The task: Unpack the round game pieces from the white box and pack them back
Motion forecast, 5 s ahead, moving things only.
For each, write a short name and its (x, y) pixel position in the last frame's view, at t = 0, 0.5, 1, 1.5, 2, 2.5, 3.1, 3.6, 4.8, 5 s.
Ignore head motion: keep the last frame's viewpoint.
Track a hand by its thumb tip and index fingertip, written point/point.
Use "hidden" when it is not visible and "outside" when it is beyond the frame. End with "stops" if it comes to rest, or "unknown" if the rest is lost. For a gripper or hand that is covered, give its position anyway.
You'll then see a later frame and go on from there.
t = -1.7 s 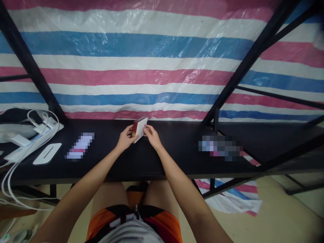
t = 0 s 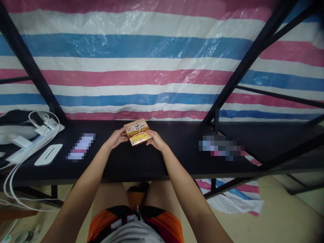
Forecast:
yellow printed box lid: (138, 132) (139, 130) (141, 137) (143, 133) (138, 134) (136, 138) (141, 127) (140, 125) stops
white game box tray: hidden hidden (141, 130) (143, 127) (140, 138) (138, 147) (138, 140) stops
left hand: (128, 127)/(131, 131) (132, 129)/(132, 130) (130, 134)/(133, 129) (132, 132)/(132, 127) (130, 130)/(131, 130) (133, 137)/(130, 140) (131, 129)/(130, 123) (127, 124)/(132, 124) (134, 147)/(133, 130) (134, 148)/(133, 129)
right hand: (145, 131)/(143, 132) (145, 132)/(144, 132) (148, 135)/(147, 130) (148, 132)/(149, 127) (146, 131)/(148, 128) (146, 134)/(145, 130) (153, 127)/(151, 124) (150, 127)/(151, 122) (149, 135)/(147, 136) (148, 134)/(146, 134)

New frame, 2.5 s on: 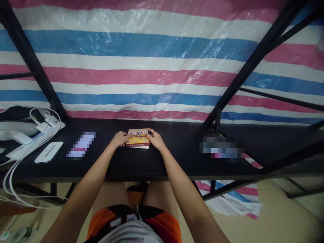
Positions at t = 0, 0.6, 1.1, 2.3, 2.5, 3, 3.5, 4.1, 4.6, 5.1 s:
yellow printed box lid: (138, 137) (143, 126) (142, 124) (140, 123) stops
white game box tray: (139, 146) (139, 139) (139, 139) (139, 139) (139, 138) (140, 136) stops
round wooden game piece: hidden hidden hidden hidden hidden hidden hidden (147, 131) (155, 131) (152, 129)
left hand: (134, 136)/(131, 139) (132, 128)/(131, 122) (129, 123)/(133, 123) (135, 146)/(134, 129) (135, 147)/(134, 128) (137, 144)/(133, 129) stops
right hand: (147, 134)/(146, 129) (154, 126)/(152, 123) (152, 126)/(152, 122) (150, 134)/(148, 135) (149, 134)/(147, 134) (146, 133)/(146, 130) (146, 135)/(147, 132) (147, 131)/(148, 130) (155, 133)/(155, 131) (153, 134)/(151, 130)

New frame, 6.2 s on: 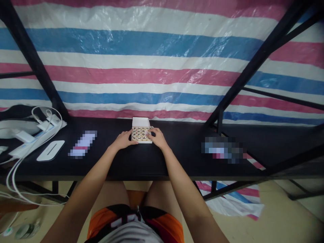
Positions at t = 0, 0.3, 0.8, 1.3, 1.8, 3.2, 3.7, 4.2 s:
round wooden game piece: hidden hidden hidden hidden hidden (159, 133) (157, 130) (155, 127)
right hand: (147, 135)/(147, 132) (148, 134)/(148, 133) (155, 132)/(156, 132) (155, 134)/(154, 133) (153, 136)/(150, 133) (158, 134)/(158, 131) (158, 135)/(155, 131) (155, 135)/(153, 129)

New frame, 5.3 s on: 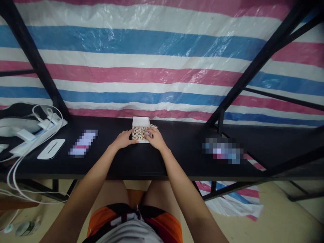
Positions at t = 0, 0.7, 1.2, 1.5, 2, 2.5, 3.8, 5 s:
round wooden game piece: hidden (146, 134) (148, 132) (158, 134) (157, 131) hidden (156, 129) (156, 129)
round wooden game piece: hidden hidden hidden hidden hidden (147, 133) (160, 132) (159, 127)
right hand: (146, 134)/(144, 132) (143, 135)/(144, 135) (147, 132)/(148, 131) (158, 132)/(159, 133) (160, 135)/(157, 130) (147, 133)/(146, 130) (160, 133)/(160, 133) (147, 135)/(144, 133)

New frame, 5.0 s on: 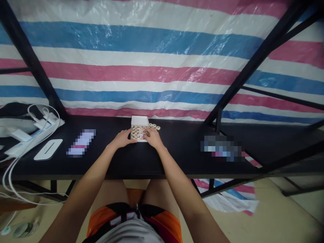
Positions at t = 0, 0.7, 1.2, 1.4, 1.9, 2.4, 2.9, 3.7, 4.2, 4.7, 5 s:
round wooden game piece: (145, 132) (161, 131) (158, 129) stops
round wooden game piece: hidden hidden hidden hidden hidden (140, 137) (140, 134) (162, 129) stops
round wooden game piece: hidden hidden hidden hidden hidden hidden hidden hidden hidden (141, 135) (152, 128)
right hand: (145, 134)/(143, 132) (160, 132)/(159, 131) (159, 132)/(155, 128) (147, 132)/(146, 131) (138, 139)/(138, 137) (138, 139)/(138, 137) (141, 134)/(142, 133) (164, 134)/(161, 129) (144, 135)/(142, 132) (140, 136)/(139, 135) (153, 128)/(153, 128)

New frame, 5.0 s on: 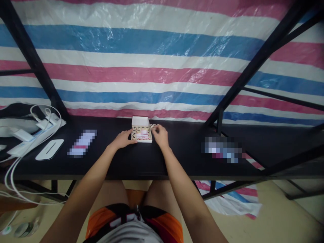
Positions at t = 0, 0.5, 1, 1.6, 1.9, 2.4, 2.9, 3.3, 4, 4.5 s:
round wooden game piece: (153, 128) (166, 130) (166, 128) (163, 127) stops
round wooden game piece: hidden hidden hidden hidden hidden hidden (138, 129) (140, 129) (155, 132) (154, 132)
right hand: (154, 129)/(154, 129) (166, 132)/(167, 128) (166, 132)/(165, 129) (162, 130)/(162, 127) (161, 131)/(161, 126) (145, 133)/(143, 130) (139, 132)/(138, 128) (140, 132)/(139, 130) (156, 133)/(155, 131) (154, 134)/(151, 131)

